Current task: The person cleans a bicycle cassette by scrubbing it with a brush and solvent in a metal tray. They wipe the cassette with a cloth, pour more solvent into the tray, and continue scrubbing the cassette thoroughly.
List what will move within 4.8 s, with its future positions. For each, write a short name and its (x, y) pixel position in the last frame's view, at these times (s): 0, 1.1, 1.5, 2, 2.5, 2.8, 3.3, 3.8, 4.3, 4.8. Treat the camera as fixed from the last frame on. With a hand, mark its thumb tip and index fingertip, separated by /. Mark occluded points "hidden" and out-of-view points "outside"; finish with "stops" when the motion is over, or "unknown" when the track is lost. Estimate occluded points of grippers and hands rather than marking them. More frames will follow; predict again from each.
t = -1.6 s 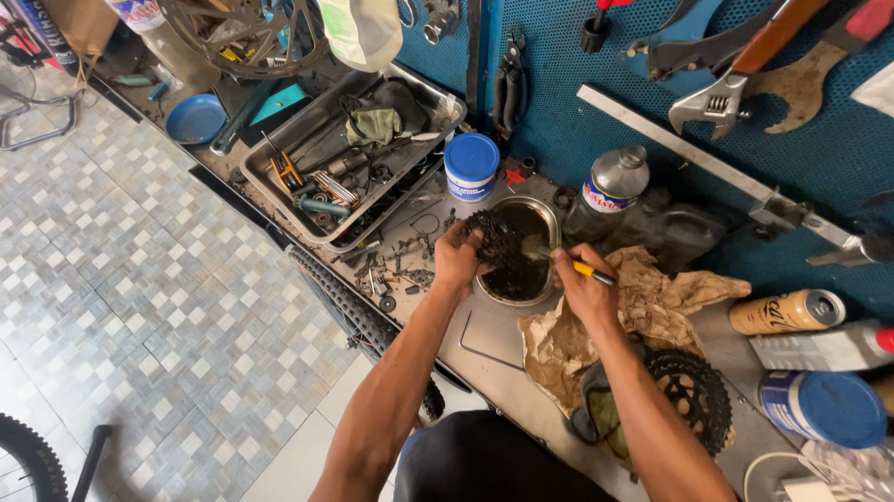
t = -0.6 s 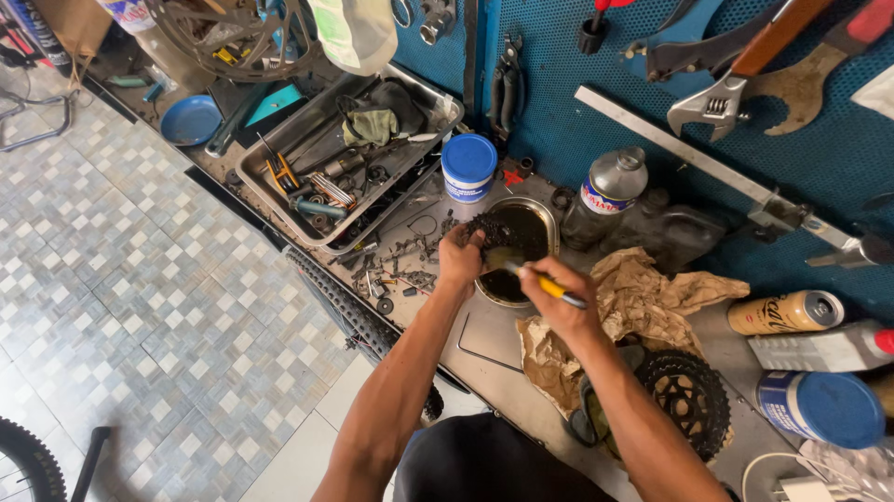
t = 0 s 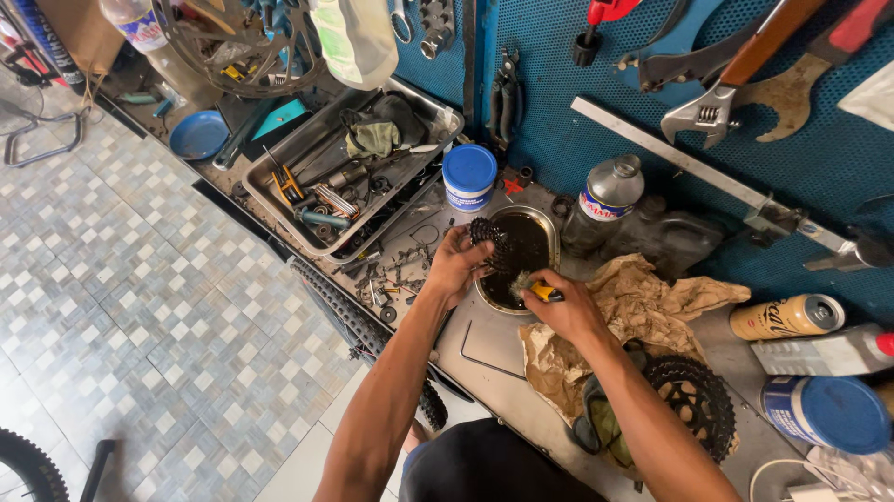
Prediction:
small black bicycle cassette: (487, 244) (501, 261) (500, 251) (500, 241) (497, 235) (502, 243) (496, 235) (509, 245) (505, 258) (509, 264)
yellow-handled paintbrush: (538, 289) (563, 245) (575, 253) (569, 246) (544, 296) (575, 245) (575, 261) (564, 258) (567, 253) (564, 260)
left hand: (487, 246)/(478, 224) (488, 258)/(485, 240) (486, 246)/(484, 231) (481, 247)/(478, 231) (473, 238)/(475, 228) (486, 247)/(485, 232) (482, 240)/(481, 225) (494, 246)/(496, 227) (490, 246)/(486, 232) (494, 256)/(482, 235)
right hand: (524, 292)/(533, 277) (550, 236)/(559, 246) (561, 236)/(560, 254) (562, 233)/(558, 251) (527, 305)/(538, 288) (565, 227)/(559, 242) (557, 240)/(555, 256) (539, 251)/(541, 244) (550, 246)/(554, 245) (554, 247)/(546, 257)

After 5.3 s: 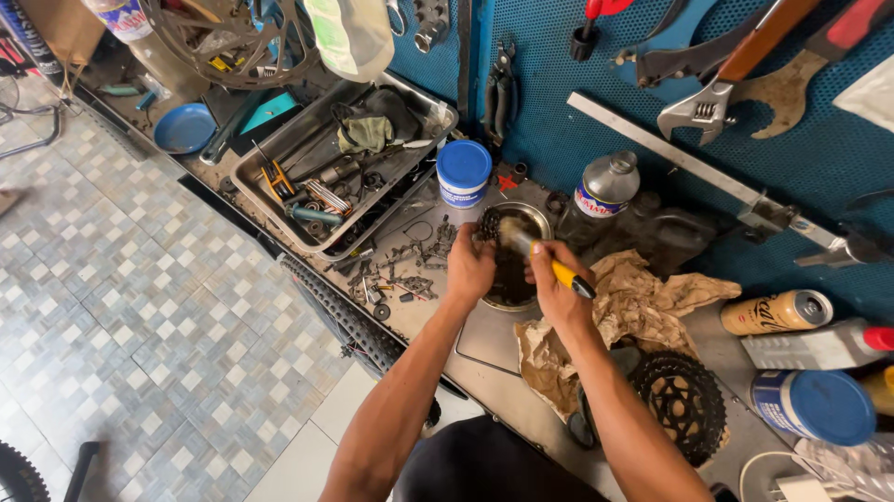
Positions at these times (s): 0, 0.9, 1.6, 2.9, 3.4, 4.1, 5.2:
yellow-handled paintbrush: (548, 261) (560, 274) (559, 281) (566, 270) (570, 245) (568, 276) (552, 253)
left hand: (488, 242)/(479, 223) (475, 236)/(467, 226) (471, 236)/(464, 224) (475, 239)/(481, 236) (473, 234)/(480, 225) (460, 232)/(468, 225) (484, 234)/(485, 230)
right hand: (538, 250)/(533, 250) (547, 267)/(547, 253) (548, 274)/(548, 267) (553, 260)/(551, 259) (568, 228)/(557, 235) (559, 259)/(551, 264) (539, 252)/(538, 240)

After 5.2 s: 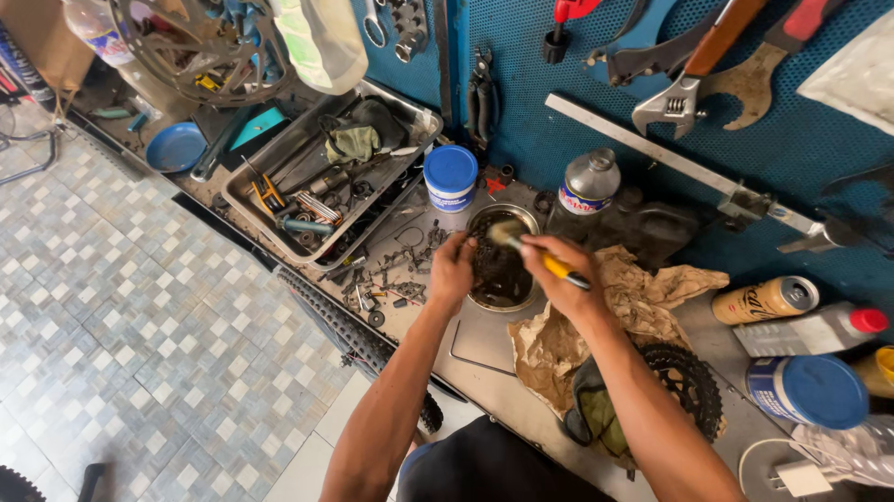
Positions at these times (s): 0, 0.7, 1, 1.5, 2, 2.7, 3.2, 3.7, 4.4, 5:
small black bicycle cassette: (490, 258) (489, 247) (488, 229) (492, 260) (484, 261) (481, 244) (489, 260) (493, 266) (476, 239) (486, 249)
yellow-handled paintbrush: (541, 255) (567, 256) (569, 274) (542, 264) (540, 279) (544, 257) (538, 261) (540, 250) (541, 263) (522, 258)
left hand: (474, 240)/(475, 235) (471, 234)/(479, 229) (458, 228)/(469, 220) (472, 230)/(457, 230) (465, 224)/(469, 233) (468, 246)/(473, 228) (467, 242)/(464, 230) (471, 253)/(469, 239) (462, 238)/(464, 223) (466, 246)/(466, 218)
right hand: (527, 255)/(526, 243) (555, 243)/(549, 247) (564, 259)/(557, 265) (524, 256)/(517, 250) (527, 280)/(530, 272) (528, 250)/(532, 243) (527, 250)/(535, 258) (527, 239)/(528, 253) (525, 260)/(531, 258) (508, 249)/(514, 252)

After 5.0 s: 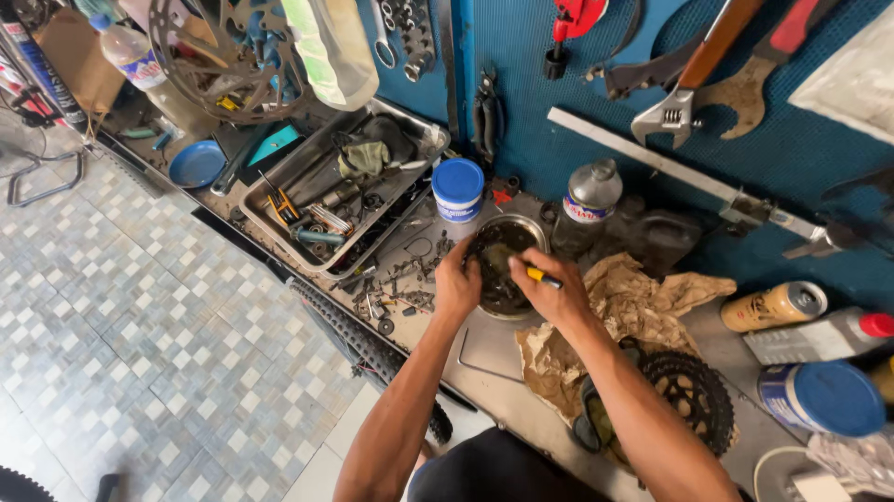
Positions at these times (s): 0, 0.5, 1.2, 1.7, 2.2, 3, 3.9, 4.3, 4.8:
yellow-handled paintbrush: (527, 269) (542, 267) (541, 283) (530, 271) (531, 277) (551, 276) (532, 283) (535, 285) (543, 280)
left hand: (472, 259)/(472, 231) (475, 263)/(474, 237) (464, 263)/(460, 245) (472, 254)/(475, 242) (479, 252)/(481, 238) (462, 255)/(465, 244) (482, 247)/(488, 245) stops
right hand: (513, 261)/(519, 264) (529, 252)/(540, 267) (530, 286)/(530, 273) (517, 254)/(516, 268) (515, 261)/(518, 279) (537, 270)/(539, 261) (515, 280)/(517, 275) (524, 283)/(528, 271) (528, 275)/(532, 266)

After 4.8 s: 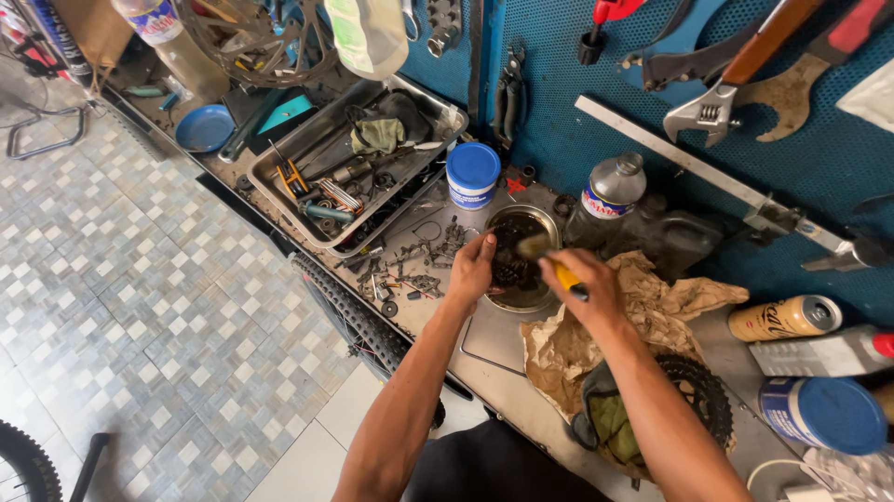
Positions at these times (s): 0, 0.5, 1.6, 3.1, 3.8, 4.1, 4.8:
small black bicycle cassette: (510, 261) (499, 241) (501, 246) (507, 250) (514, 248) (515, 257) (509, 258)
yellow-handled paintbrush: (556, 269) (561, 285) (577, 273) (569, 285) (551, 299) (577, 260) (574, 255)
left hand: (492, 236)/(497, 231) (477, 233)/(480, 220) (472, 237)/(474, 229) (479, 233)/(490, 231) (497, 241)/(498, 233) (503, 250)/(504, 234) (494, 242)/(498, 227)
right hand: (541, 263)/(547, 253) (548, 281)/(563, 278) (566, 263)/(572, 267) (551, 277)/(557, 278) (538, 304)/(550, 296) (565, 252)/(562, 251) (561, 248)/(563, 241)

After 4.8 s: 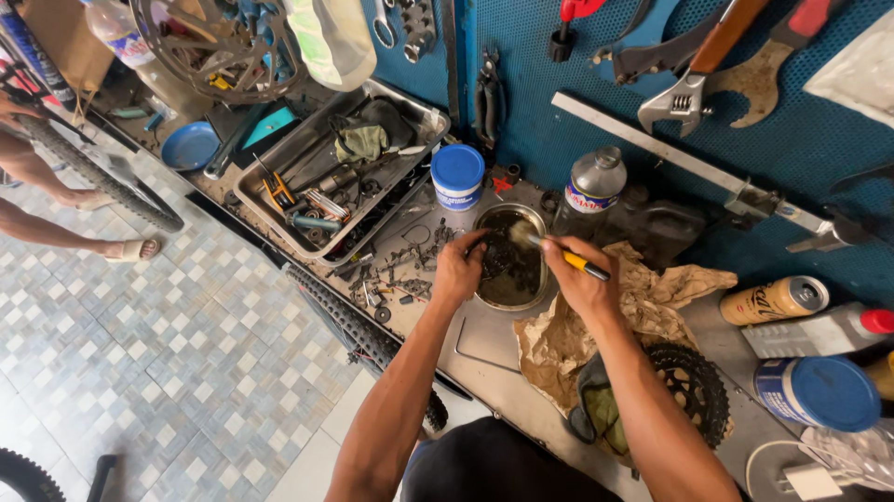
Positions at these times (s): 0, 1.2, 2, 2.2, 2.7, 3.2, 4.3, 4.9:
small black bicycle cassette: (499, 258) (506, 250) (504, 239) (503, 245) (507, 244) (502, 237) (500, 247) (502, 235)
yellow-handled paintbrush: (562, 252) (534, 275) (559, 279) (543, 285) (542, 249) (567, 253) (517, 263) (534, 265)
left hand: (482, 243)/(486, 228) (492, 251)/(490, 228) (486, 247)/(477, 231) (487, 245)/(479, 233) (496, 257)/(497, 234) (484, 238)/(481, 226) stops
right hand: (548, 246)/(549, 239) (519, 264)/(525, 255) (550, 280)/(552, 277) (534, 286)/(534, 271) (536, 237)/(531, 245) (582, 243)/(567, 249) (505, 261)/(508, 249) (516, 256)/(513, 257)

